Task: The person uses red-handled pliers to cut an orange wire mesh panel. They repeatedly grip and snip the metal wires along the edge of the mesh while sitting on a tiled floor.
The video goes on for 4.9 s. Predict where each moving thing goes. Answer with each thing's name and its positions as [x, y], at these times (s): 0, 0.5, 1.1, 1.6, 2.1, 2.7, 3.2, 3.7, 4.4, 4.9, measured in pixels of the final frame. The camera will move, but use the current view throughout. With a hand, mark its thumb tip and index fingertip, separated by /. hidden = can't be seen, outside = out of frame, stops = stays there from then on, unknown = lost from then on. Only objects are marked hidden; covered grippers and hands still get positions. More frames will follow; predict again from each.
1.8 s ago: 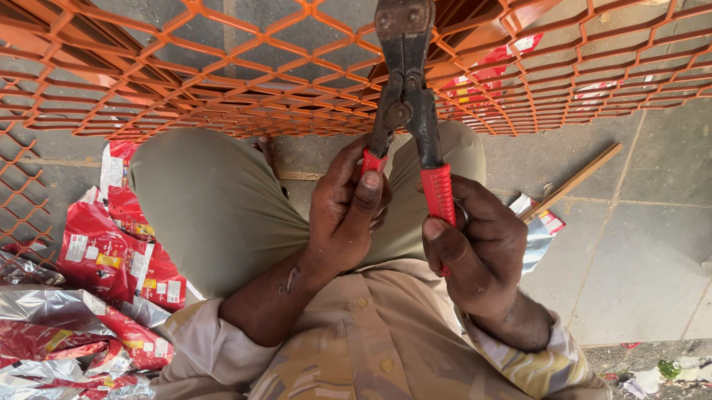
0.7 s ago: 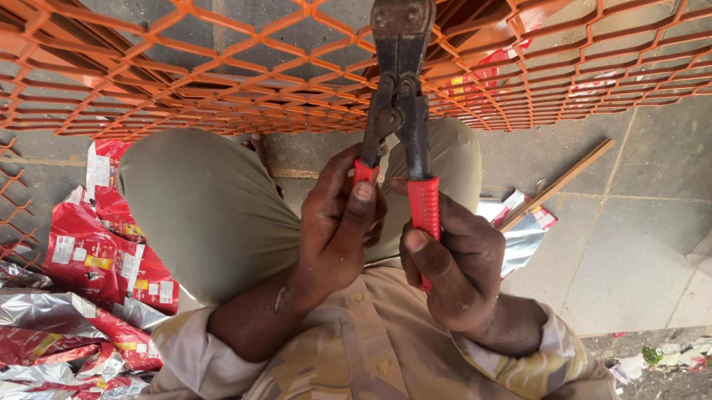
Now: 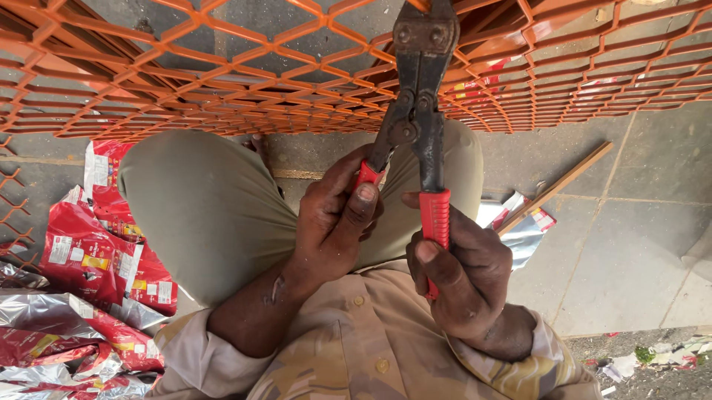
red-handled cutting pliers: [414, 129] [413, 130] [414, 134] [416, 133] [403, 130] [403, 129] [400, 107] [399, 125] [412, 127] [412, 124]
left hand: [368, 190]/[383, 150] [370, 193]/[385, 150] [371, 193]/[386, 150] [371, 190]/[386, 150] [386, 241]/[374, 148] [415, 256]/[382, 138] [379, 161]/[354, 95] [396, 169]/[382, 123] [407, 169]/[396, 115] [383, 180]/[404, 119]
right hand: [430, 243]/[411, 199] [425, 243]/[408, 198] [425, 245]/[408, 197] [424, 242]/[407, 197] [395, 292]/[391, 169] [409, 255]/[404, 158] [412, 208]/[438, 116] [409, 226]/[415, 144] [409, 221]/[416, 143] [398, 216]/[419, 132]

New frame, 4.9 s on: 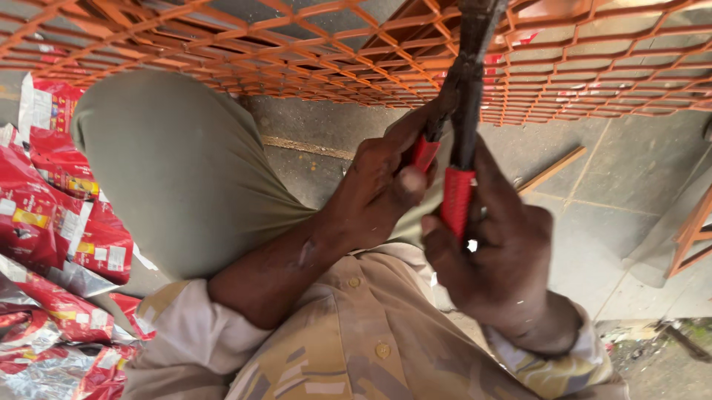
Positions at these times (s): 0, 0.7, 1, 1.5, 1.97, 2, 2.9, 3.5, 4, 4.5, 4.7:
red-handled cutting pliers: [461, 111] [439, 123] [432, 109] [428, 100] [427, 103] [427, 102] [407, 74] [397, 86] [402, 101] [419, 88] [421, 88]
left hand: [426, 176]/[442, 102] [476, 236]/[459, 105] [468, 221]/[453, 92] [461, 207]/[442, 82] [460, 208]/[452, 101] [458, 207]/[450, 106] [409, 100]/[419, 66] [396, 107]/[395, 95] [402, 129]/[397, 130] [414, 106]/[407, 110] [416, 107]/[406, 114]
right hand: [430, 214]/[468, 121] [397, 252]/[460, 133] [401, 244]/[459, 130] [402, 238]/[466, 115] [400, 246]/[458, 123] [399, 247]/[460, 124] [446, 171]/[450, 118] [412, 206]/[412, 200] [435, 200]/[428, 210] [450, 182]/[433, 197] [448, 184]/[431, 198]

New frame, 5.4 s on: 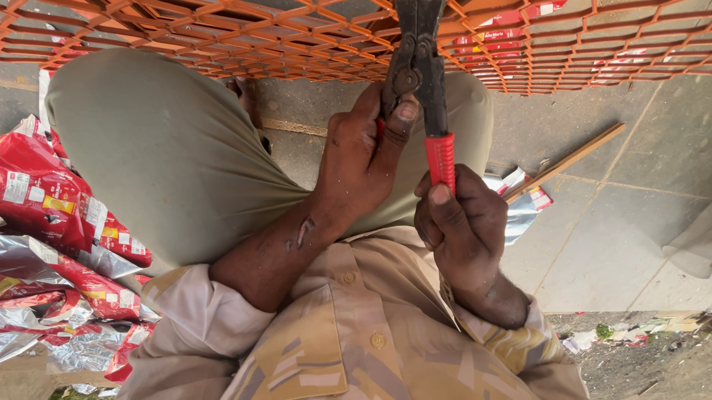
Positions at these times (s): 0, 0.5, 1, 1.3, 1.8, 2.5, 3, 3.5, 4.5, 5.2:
red-handled cutting pliers: [419, 83] [417, 84] [417, 86] [416, 86] [415, 88] [404, 89] [421, 122] [431, 122] [433, 108] [412, 95]
left hand: [410, 105]/[407, 110] [410, 106]/[406, 110] [409, 108]/[403, 116] [407, 107]/[402, 116] [405, 109]/[403, 114] [446, 163]/[393, 101] [462, 179]/[403, 114] [467, 181]/[403, 117] [463, 163]/[414, 129] [409, 126]/[404, 134]
right hand: [442, 187]/[421, 193] [437, 189]/[419, 196] [423, 199]/[407, 197] [426, 195]/[408, 195] [425, 194]/[407, 194] [406, 223]/[396, 192] [428, 265]/[398, 212] [434, 268]/[398, 223] [418, 226]/[415, 169] [403, 190]/[408, 178]

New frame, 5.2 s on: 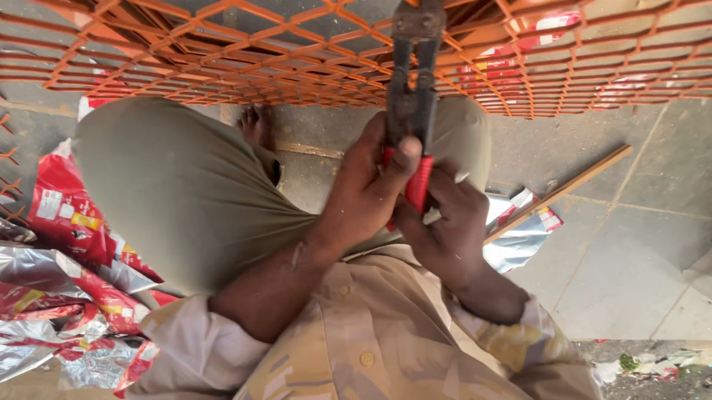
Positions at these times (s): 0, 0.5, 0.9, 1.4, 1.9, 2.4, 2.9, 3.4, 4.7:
red-handled cutting pliers: [412, 109] [425, 102] [432, 99] [419, 101] [394, 89] [394, 87] [399, 91] [399, 86] [406, 100]
left hand: [407, 135]/[404, 143] [401, 98]/[430, 105] [409, 98]/[443, 113] [404, 88]/[440, 94] [416, 137]/[408, 60] [404, 138]/[410, 58] [405, 138]/[417, 60] [405, 144]/[411, 56] [412, 134]/[414, 68]
right hand: [405, 197]/[410, 185] [407, 199]/[416, 186] [420, 190]/[433, 183] [399, 182]/[413, 168] [343, 211]/[404, 115] [358, 208]/[417, 113] [355, 206]/[435, 111] [368, 207]/[428, 103] [417, 140]/[408, 131]

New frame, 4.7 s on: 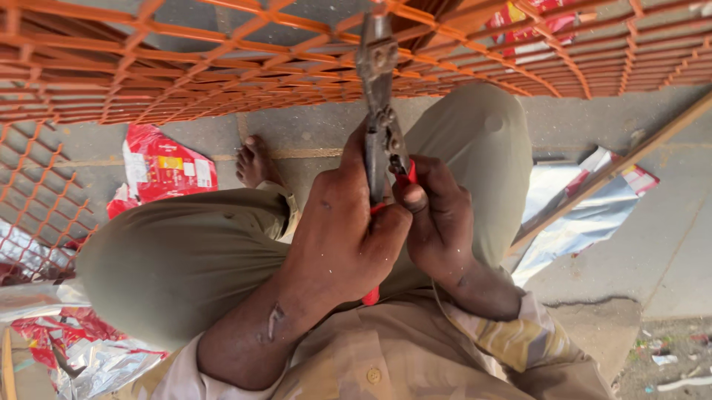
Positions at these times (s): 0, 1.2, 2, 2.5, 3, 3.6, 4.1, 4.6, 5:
red-handled cutting pliers: [384, 144] [378, 136] [371, 130] [372, 127] [390, 163] [388, 165] [383, 135] [393, 136] [392, 135]
left hand: [391, 198]/[382, 116] [391, 193]/[384, 121] [413, 156]/[391, 128] [424, 161]/[391, 134] [359, 182]/[421, 186] [359, 171]/[390, 187] [377, 157]/[387, 165] [384, 151]/[386, 165] [383, 152]/[385, 166]
right hand: [405, 185]/[398, 166] [405, 179]/[395, 158] [373, 271]/[384, 181] [372, 249]/[388, 201] [393, 265]/[414, 187] [408, 267]/[409, 199] [417, 240]/[413, 171] stops

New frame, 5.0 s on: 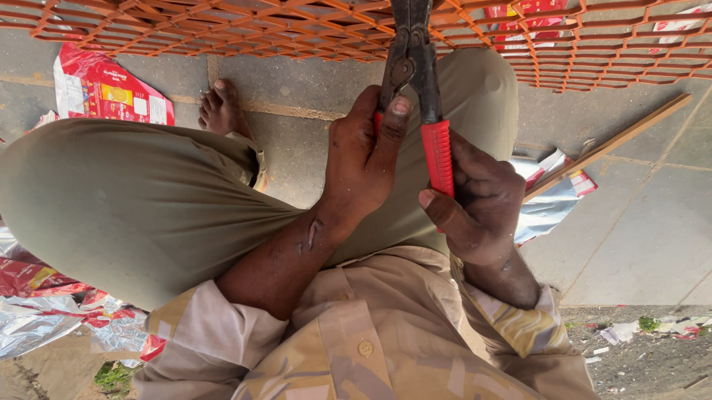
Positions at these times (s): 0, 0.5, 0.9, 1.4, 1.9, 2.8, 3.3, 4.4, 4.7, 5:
red-handled cutting pliers: [414, 87] [399, 88] [400, 82] [400, 80] [400, 68] [401, 109] [396, 103] [386, 96] [390, 92] [395, 86]
left hand: [403, 102]/[398, 122] [463, 125]/[400, 102] [450, 122]/[408, 94] [445, 113]/[407, 88] [426, 92]/[393, 97] [372, 96]/[416, 106] [365, 77]/[416, 101] [352, 64]/[417, 103] [358, 69]/[428, 93] [412, 93]/[438, 60]
right hand: [428, 196]/[434, 126] [408, 195]/[411, 144] [412, 213]/[422, 96] [402, 201]/[415, 89] [406, 188]/[408, 122] [392, 193]/[398, 190] [379, 186]/[390, 177] [361, 185]/[378, 163] [357, 187]/[376, 155] [350, 196]/[382, 170]

